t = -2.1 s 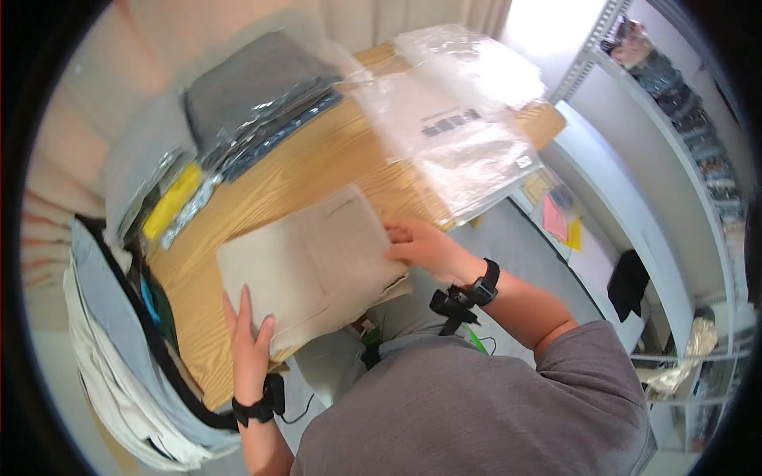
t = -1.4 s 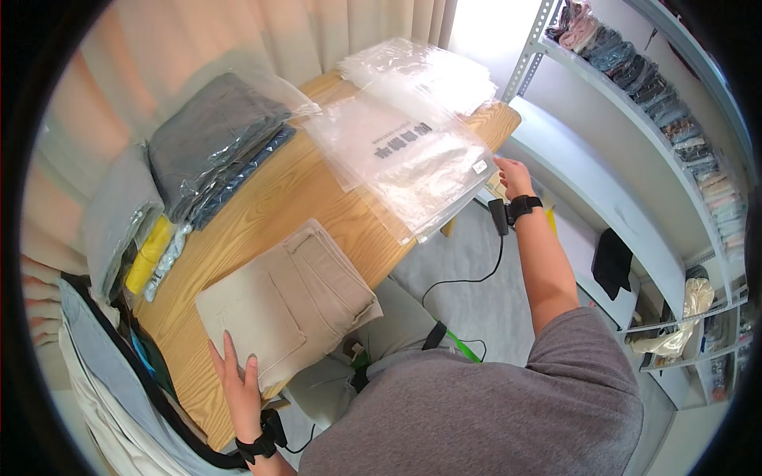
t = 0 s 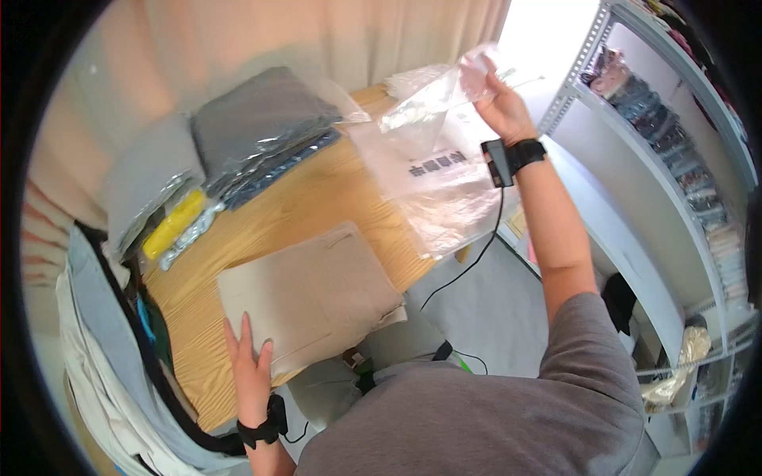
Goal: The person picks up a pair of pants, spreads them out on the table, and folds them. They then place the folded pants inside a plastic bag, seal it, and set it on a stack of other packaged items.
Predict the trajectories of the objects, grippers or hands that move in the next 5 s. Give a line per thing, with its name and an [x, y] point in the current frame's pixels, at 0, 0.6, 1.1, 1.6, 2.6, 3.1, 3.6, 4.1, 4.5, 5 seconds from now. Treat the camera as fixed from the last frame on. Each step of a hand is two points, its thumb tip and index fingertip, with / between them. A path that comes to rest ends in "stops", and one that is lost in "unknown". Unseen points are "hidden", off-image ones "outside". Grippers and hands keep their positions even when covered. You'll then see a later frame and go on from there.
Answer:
folded beige pants: [310, 299] [310, 299] [310, 299] [310, 299] [329, 223] [261, 347] [258, 360] [241, 336] [254, 282] [247, 261]
clear plastic zip bag with number label: [431, 109] [88, 213] [185, 309] [222, 345] [201, 333] stops
left hand: [264, 346]/[243, 317] [261, 348]/[238, 322] [155, 395]/[177, 358] [174, 388]/[164, 376] [186, 401]/[157, 396] [223, 414]/[221, 399] [213, 413]/[204, 404] [197, 387]/[157, 368] [268, 374]/[190, 333] [274, 350]/[210, 313]

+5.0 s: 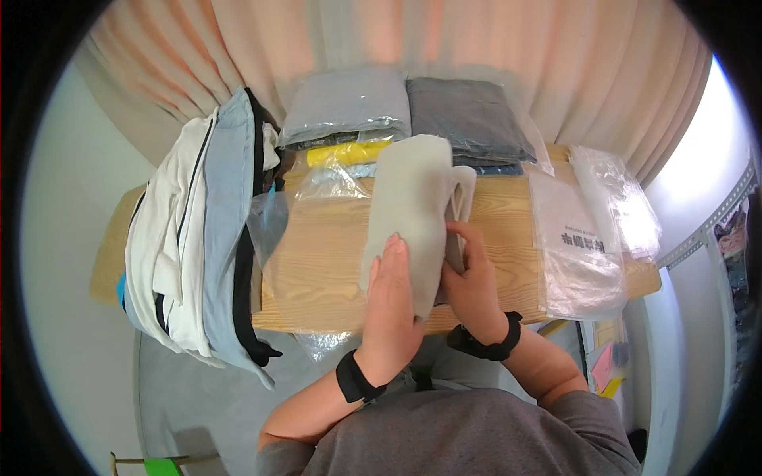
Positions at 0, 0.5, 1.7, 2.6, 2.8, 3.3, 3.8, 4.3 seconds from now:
folded beige pants: [414, 224] [435, 265] [509, 277] [422, 314] [399, 326] [423, 309] [430, 230] [506, 250]
clear plastic zip bag with number label: [331, 244] [331, 244] [340, 266] [331, 244] [338, 235] [331, 243] [406, 187] [498, 221]
left hand: [412, 303]/[396, 239] [471, 324]/[474, 291] [354, 345]/[349, 339] [312, 326]/[339, 288] [313, 318]/[335, 265] [351, 315]/[393, 248] [490, 314]/[531, 276] [500, 354]/[531, 336]
right hand: [441, 261]/[446, 221] [486, 286]/[466, 274] [554, 297]/[538, 285] [466, 337]/[467, 303] [442, 352]/[439, 323] [449, 334]/[443, 304] [469, 271]/[472, 240] [523, 273]/[530, 260]

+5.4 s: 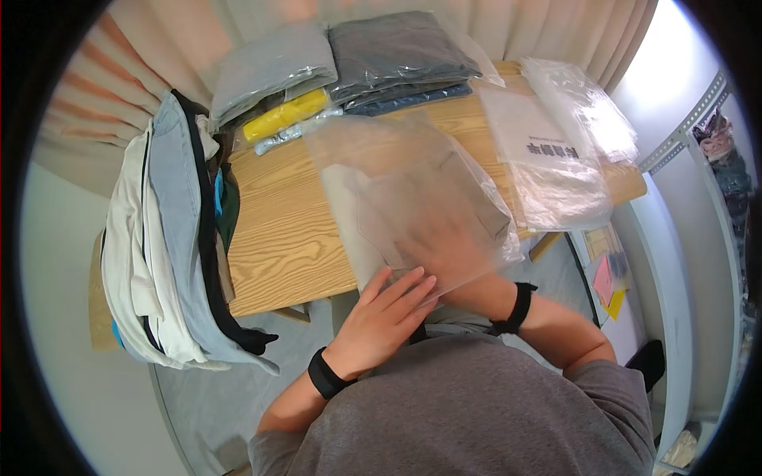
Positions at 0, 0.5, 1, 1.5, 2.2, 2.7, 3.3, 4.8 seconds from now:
folded beige pants: [414, 214] [378, 202] [340, 192] [334, 192] [265, 120] [290, 148] [330, 200] [338, 185]
clear plastic zip bag with number label: [411, 202] [372, 203] [347, 199] [344, 217] [229, 58] [257, 89] [363, 251] [363, 226]
left hand: [409, 321]/[435, 299] [396, 323]/[420, 294] [379, 311]/[397, 284] [322, 328]/[303, 313] unknown
right hand: [417, 271]/[408, 233] [378, 254]/[349, 231] [347, 232]/[314, 221] [441, 235]/[437, 205] outside outside [384, 230]/[358, 204] [419, 170]/[422, 181]

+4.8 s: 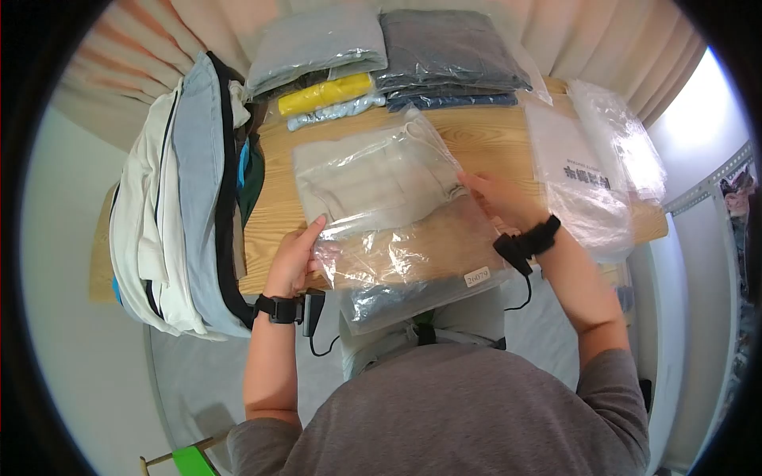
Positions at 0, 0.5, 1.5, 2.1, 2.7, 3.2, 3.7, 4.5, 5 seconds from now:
folded beige pants: [375, 178] [378, 176] [375, 173] [373, 178] [384, 177] [391, 215] stops
clear plastic zip bag with number label: [393, 224] [393, 217] [394, 212] [393, 209] [397, 218] [397, 225] [403, 228] [410, 253] [398, 220]
left hand: [318, 218]/[330, 235] [329, 224]/[332, 237] [313, 202]/[328, 228] [324, 203]/[335, 221] [317, 203]/[328, 217] [330, 272]/[343, 253] [310, 253]/[319, 257] [336, 300]/[349, 285] [303, 246]/[319, 270]
right hand: [459, 176]/[459, 187] [454, 173]/[446, 179] [397, 132]/[410, 122] [404, 123]/[404, 130] [447, 157]/[440, 156] [489, 222]/[461, 211] [489, 227]/[486, 210] [486, 266]/[477, 250] [486, 228]/[479, 236]

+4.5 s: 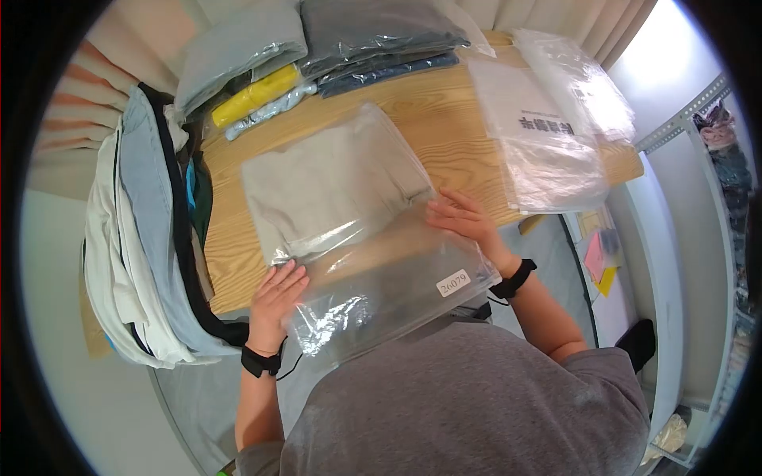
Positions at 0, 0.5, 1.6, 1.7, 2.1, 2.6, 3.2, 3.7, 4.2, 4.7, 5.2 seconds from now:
clear plastic zip bag with number label: [361, 236] [341, 205] [333, 203] [331, 202] [330, 196] [335, 195] [346, 198] [359, 200] [357, 207] [353, 200] [338, 203]
left hand: [300, 299]/[307, 280] [252, 252]/[274, 272] [323, 252]/[313, 208] [326, 252]/[316, 207] [327, 251]/[319, 208] [316, 250]/[312, 210] [339, 158]/[341, 145] [413, 135]/[406, 135] [413, 140]/[400, 139] [377, 150]/[370, 148] [245, 233]/[243, 237]
right hand: [446, 233]/[432, 218] [436, 194]/[431, 204] [367, 214]/[350, 188] [368, 214]/[352, 184] [370, 215]/[353, 187] [400, 169]/[391, 155] [414, 133]/[413, 141] [416, 136]/[410, 141] stops

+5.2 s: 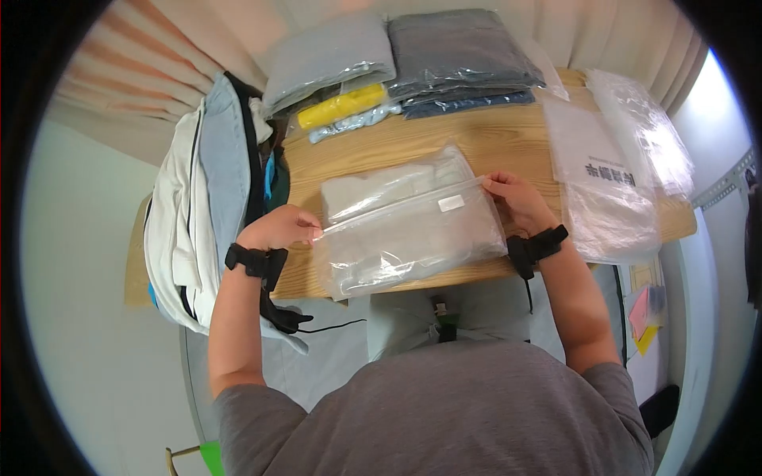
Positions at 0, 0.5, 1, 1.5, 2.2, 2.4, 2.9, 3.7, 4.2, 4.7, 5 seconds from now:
folded beige pants: [405, 218] [405, 218] [405, 218] [405, 218] [400, 222] [403, 221] [368, 187] [406, 232] stops
clear plastic zip bag with number label: [408, 226] [413, 228] [419, 227] [410, 229] [401, 225] [404, 223] [365, 184] [406, 232] stops
left hand: [317, 236]/[315, 239] [311, 275]/[324, 275] [316, 278]/[329, 291] [328, 269]/[338, 287] [351, 305]/[351, 261] [335, 292]/[346, 253] [268, 187]/[279, 176] [321, 227]/[302, 207] [388, 263]/[397, 219] [392, 265]/[399, 219] [386, 256]/[395, 218]
right hand: [485, 180]/[480, 183] [514, 250]/[511, 248] [508, 251]/[511, 248] [499, 212]/[496, 214] [479, 260]/[470, 223] [483, 261]/[478, 217] [445, 174]/[440, 127] [476, 192]/[483, 178] [431, 255]/[408, 226] [429, 253]/[410, 224] [443, 251]/[418, 220]

